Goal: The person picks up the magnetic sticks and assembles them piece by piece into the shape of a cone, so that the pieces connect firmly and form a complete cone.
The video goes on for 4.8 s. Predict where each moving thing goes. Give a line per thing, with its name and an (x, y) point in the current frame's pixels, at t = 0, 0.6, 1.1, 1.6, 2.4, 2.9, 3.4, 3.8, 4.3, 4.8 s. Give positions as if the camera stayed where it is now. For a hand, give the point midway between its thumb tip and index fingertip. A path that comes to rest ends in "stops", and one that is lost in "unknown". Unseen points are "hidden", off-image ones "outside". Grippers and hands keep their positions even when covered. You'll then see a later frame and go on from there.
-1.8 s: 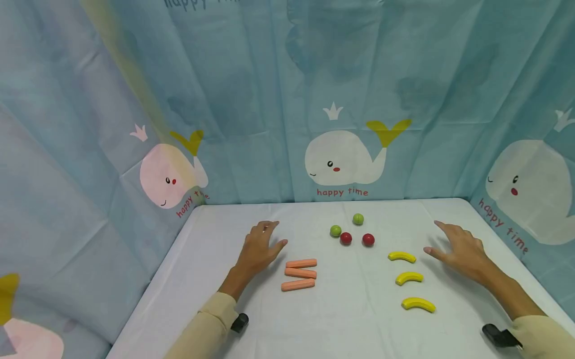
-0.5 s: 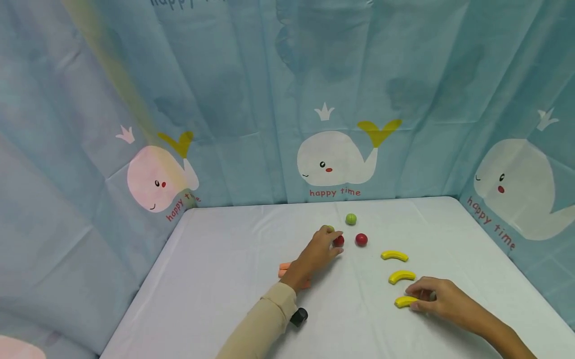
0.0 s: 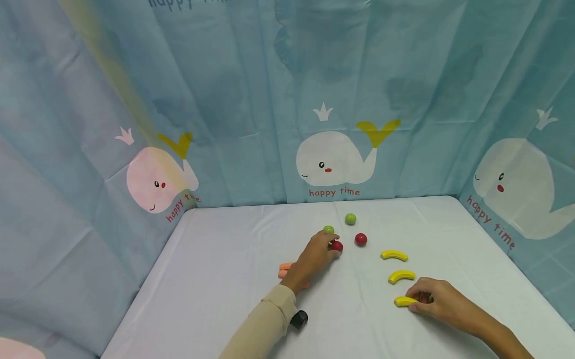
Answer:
red magnetic ball: (337, 246) (347, 265) (350, 279) (353, 281) (361, 287) (363, 288) (367, 291) (361, 296) stops
curved yellow magnetic stick: (411, 301) (393, 282) (379, 280) (374, 283) (371, 309) (367, 312) (359, 300) hidden hidden hidden
left hand: (335, 249) (346, 268) (350, 282) (352, 285) (355, 285) (356, 293) (357, 298) (359, 301) stops
right hand: (405, 308) (388, 289) (373, 285) (367, 288) (366, 298) (357, 292) (363, 296) (360, 301) (388, 278) (394, 280)

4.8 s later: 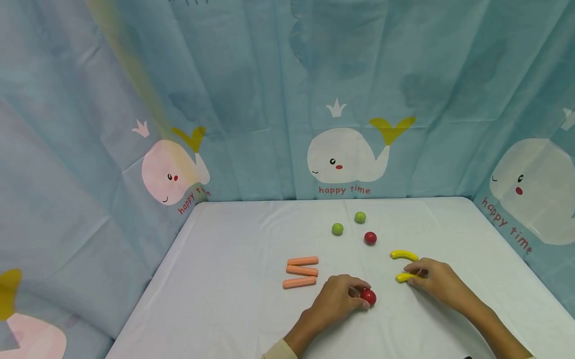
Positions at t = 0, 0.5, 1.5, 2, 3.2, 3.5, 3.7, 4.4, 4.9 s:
red magnetic ball: (368, 297) (368, 297) (369, 298) (370, 299) (377, 298) (383, 296) stops
curved yellow magnetic stick: hidden hidden hidden hidden (367, 312) (379, 316) (389, 318) (396, 318) (396, 320)
curved yellow magnetic stick: (409, 276) (409, 282) (384, 281) (381, 282) (374, 276) (372, 277) stops
left hand: (366, 301) (366, 301) (367, 302) (368, 303) (362, 318) (375, 327) (379, 333) (362, 280) (328, 227)
right hand: (403, 280) (402, 284) (376, 277) (374, 279) (371, 282) (372, 282) (371, 282) (364, 284) (365, 286)

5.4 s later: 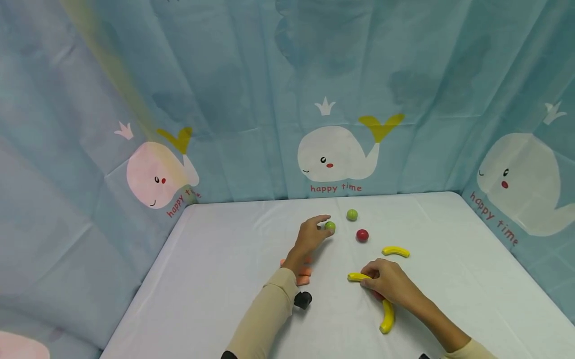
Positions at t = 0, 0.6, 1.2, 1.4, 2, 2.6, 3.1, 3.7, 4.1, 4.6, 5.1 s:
red magnetic ball: (378, 296) (378, 296) (380, 295) (380, 294) (382, 292) (381, 292) (379, 295) (378, 297) (378, 297) (369, 306) (360, 301)
curved yellow magnetic stick: (389, 317) (389, 317) (389, 316) (389, 316) (384, 315) (383, 315) (382, 318) (379, 316) (371, 318) (350, 310) (341, 301)
curved yellow magnetic stick: (362, 277) (362, 277) (363, 275) (364, 274) (367, 271) (367, 270) (367, 273) (368, 274) (373, 281) (379, 291) (377, 295)
green magnetic ball: (330, 227) (331, 233) (329, 236) (331, 241) (345, 263) (350, 266) (350, 268) (352, 267) (354, 267) (369, 271) (376, 273)
left hand: (327, 226) (329, 233) (327, 236) (329, 242) (343, 266) (348, 269) (348, 271) (372, 323) (365, 326) (340, 310) (334, 301)
right hand: (357, 284) (357, 284) (358, 282) (358, 281) (363, 276) (363, 276) (362, 277) (356, 272) (349, 271) (365, 274) (370, 275)

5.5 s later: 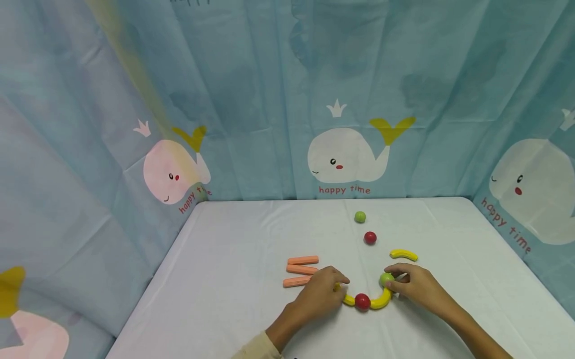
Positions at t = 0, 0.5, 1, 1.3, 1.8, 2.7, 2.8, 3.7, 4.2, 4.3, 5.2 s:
curved yellow magnetic stick: (346, 298) (338, 291) (330, 284) (330, 284) (330, 284) (330, 284) (329, 284) (331, 286) (331, 286) (331, 286) (344, 299)
curved yellow magnetic stick: (404, 253) (404, 253) (404, 253) (404, 253) (403, 253) (401, 255) (402, 256) (400, 260) (391, 263) stops
left hand: (342, 293) (373, 302) (376, 308) (376, 307) stops
right hand: (380, 282) (377, 285) (378, 279) (385, 267) (396, 254) (399, 258) (399, 259) (396, 261) (386, 263) (384, 263) (382, 266)

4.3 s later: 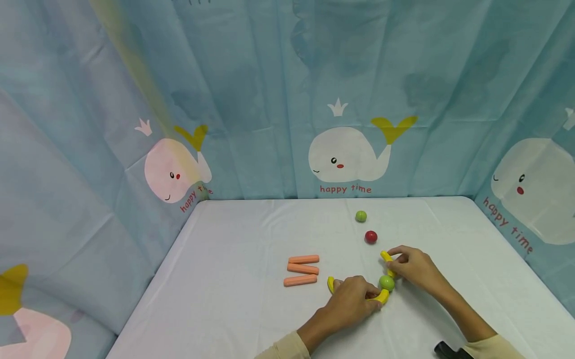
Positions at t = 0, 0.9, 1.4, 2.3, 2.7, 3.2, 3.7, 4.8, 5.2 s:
curved yellow magnetic stick: (332, 285) (345, 298) (338, 293) (347, 294) (349, 294) (349, 291) (349, 290) stops
curved yellow magnetic stick: (390, 261) (388, 262) (385, 262) (372, 263) (367, 264) (372, 265) (377, 267) stops
left hand: (380, 303) (348, 280) (331, 287) (342, 286) (345, 286) (344, 283) (345, 281) (368, 236) (374, 240)
right hand: (385, 263) (383, 266) (382, 266) (370, 267) (364, 267) (370, 270) (376, 271) stops

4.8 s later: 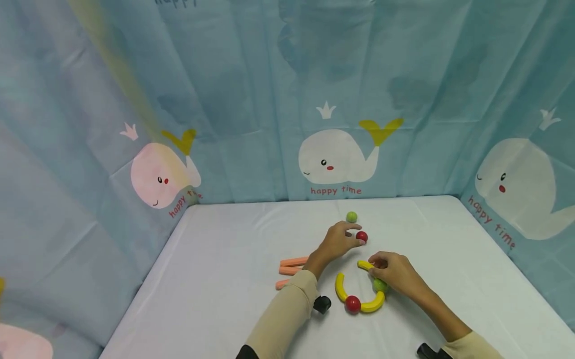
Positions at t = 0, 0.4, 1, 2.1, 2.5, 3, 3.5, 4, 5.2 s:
red magnetic ball: (352, 304) (352, 304) (352, 304) (352, 304) (352, 304) (352, 304) (353, 305) (351, 304) (345, 295)
red magnetic ball: (361, 237) (362, 237) (356, 240) (352, 259) stops
left hand: (358, 237) (365, 240) (357, 242) (351, 260) (351, 265) (345, 265) (338, 280) (338, 281) (337, 269)

